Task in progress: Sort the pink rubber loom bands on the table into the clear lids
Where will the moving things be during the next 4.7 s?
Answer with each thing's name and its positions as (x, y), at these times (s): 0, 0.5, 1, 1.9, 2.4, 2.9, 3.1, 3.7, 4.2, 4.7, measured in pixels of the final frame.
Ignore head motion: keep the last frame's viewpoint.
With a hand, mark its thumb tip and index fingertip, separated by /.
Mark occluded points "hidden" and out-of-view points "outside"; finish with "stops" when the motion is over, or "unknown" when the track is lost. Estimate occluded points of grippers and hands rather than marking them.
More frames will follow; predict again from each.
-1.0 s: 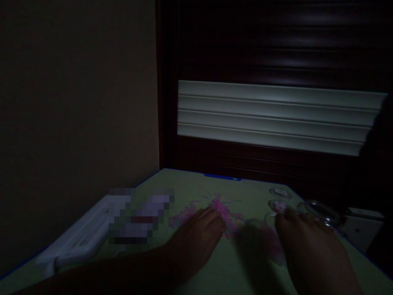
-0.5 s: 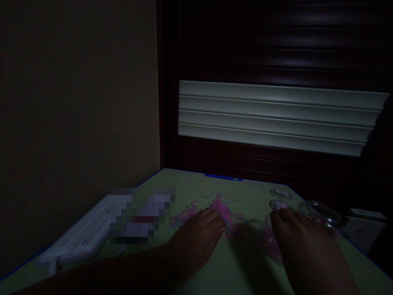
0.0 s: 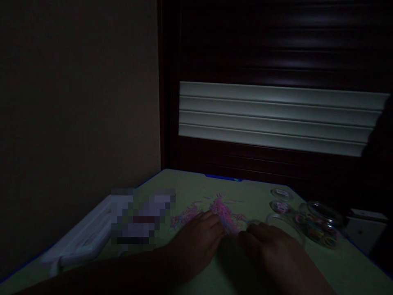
pink rubber loom band: hidden hidden hidden hidden (227, 231) (234, 234) (235, 234) (259, 224) (279, 229) hidden
right hand: (257, 246)/(244, 248) (253, 253)/(243, 258) (251, 255)/(242, 259) (249, 251)/(242, 258) (252, 244)/(238, 245) (253, 245)/(243, 252) (251, 242)/(245, 253) (276, 239)/(261, 234) (305, 237)/(284, 236) (288, 235)/(269, 225)

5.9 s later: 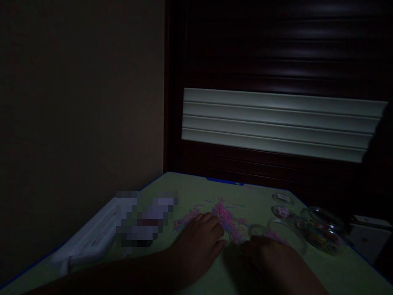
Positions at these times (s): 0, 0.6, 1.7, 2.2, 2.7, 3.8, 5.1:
pink rubber loom band: hidden hidden hidden (228, 231) (236, 235) (247, 233) (279, 231)
left hand: (223, 243)/(222, 243) (221, 239)/(220, 244) (217, 234)/(220, 240) (221, 237)/(226, 241) (228, 243)/(235, 246) (227, 243)/(231, 246) (225, 242)/(227, 248)
right hand: (255, 258)/(245, 266) (253, 257)/(245, 265) (250, 258)/(244, 267) (257, 247)/(243, 252) (256, 247)/(242, 250) (275, 246)/(254, 243) (301, 241)/(284, 241)

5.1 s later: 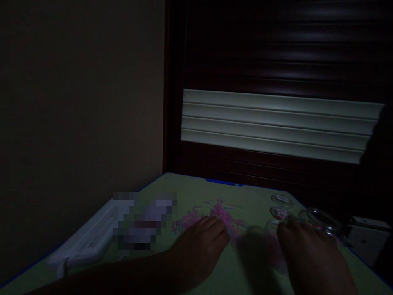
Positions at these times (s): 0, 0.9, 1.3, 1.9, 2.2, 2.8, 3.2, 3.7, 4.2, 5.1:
pink rubber loom band: hidden hidden hidden hidden hidden hidden (218, 219) (228, 229) (234, 233) (238, 237)
left hand: (223, 243)/(226, 249) (219, 240)/(224, 246) (210, 231)/(213, 238) (216, 235)/(215, 240) (215, 234)/(214, 242) (206, 233)/(215, 233) (206, 235)/(220, 228) (215, 240)/(226, 239) (225, 246)/(232, 245) (220, 244)/(228, 247)
right hand: (299, 242)/(282, 243) (263, 252)/(247, 252) (254, 259)/(243, 264) (258, 261)/(244, 267) (256, 264)/(243, 269) (254, 264)/(243, 271) (255, 261)/(242, 267) (257, 247)/(235, 238) (256, 247)/(235, 239) (260, 250)/(244, 252)

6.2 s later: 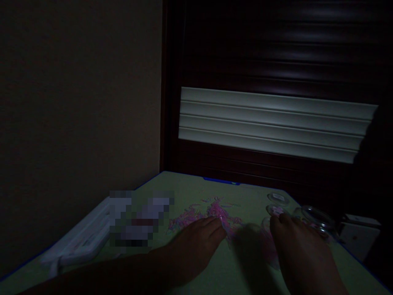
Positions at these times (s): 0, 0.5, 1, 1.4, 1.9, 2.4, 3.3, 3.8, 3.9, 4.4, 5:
left hand: (215, 242)/(224, 243) (217, 240)/(225, 243) (212, 232)/(217, 236) (213, 232)/(216, 233) (211, 229)/(215, 230) (208, 228)/(213, 228) (210, 229)/(215, 233) (207, 231)/(210, 235) stops
right hand: (289, 234)/(273, 230) (289, 236)/(273, 231) (251, 251)/(239, 259) (249, 251)/(238, 261) (250, 257)/(239, 264) (248, 257)/(238, 263) (246, 254)/(237, 262) (248, 256)/(237, 261) stops

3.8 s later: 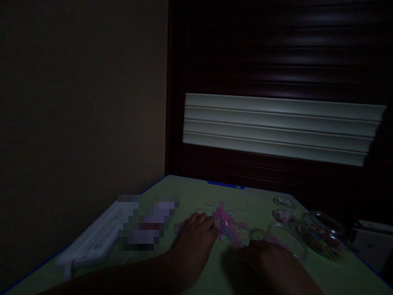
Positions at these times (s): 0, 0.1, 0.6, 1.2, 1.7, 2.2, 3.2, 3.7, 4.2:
pink rubber loom band: hidden hidden hidden hidden hidden (219, 226) (234, 238) (236, 239) (241, 239)
left hand: (212, 236)/(216, 239) (212, 236)/(214, 241) (213, 233)/(215, 240) (212, 233)/(214, 240) (212, 233)/(214, 239) (211, 234)/(217, 237) (225, 247)/(229, 251) stops
right hand: (254, 262)/(243, 268) (256, 265)/(243, 269) (253, 264)/(243, 270) (255, 264)/(242, 268) (254, 261)/(243, 265) (254, 258)/(246, 267) (246, 254)/(241, 252) (253, 248)/(243, 258) (261, 251)/(245, 255)

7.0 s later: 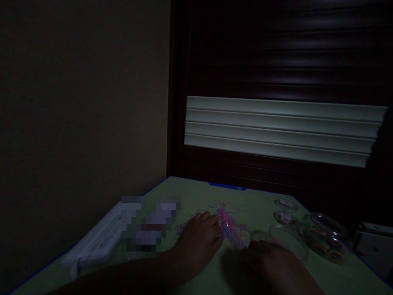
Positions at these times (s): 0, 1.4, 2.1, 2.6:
left hand: (222, 237)/(221, 239) (229, 245)/(231, 248) (231, 249)/(230, 252) (231, 253)/(231, 256)
right hand: (254, 262)/(246, 270) (257, 249)/(242, 250) (257, 253)/(244, 258) (255, 249)/(248, 257)

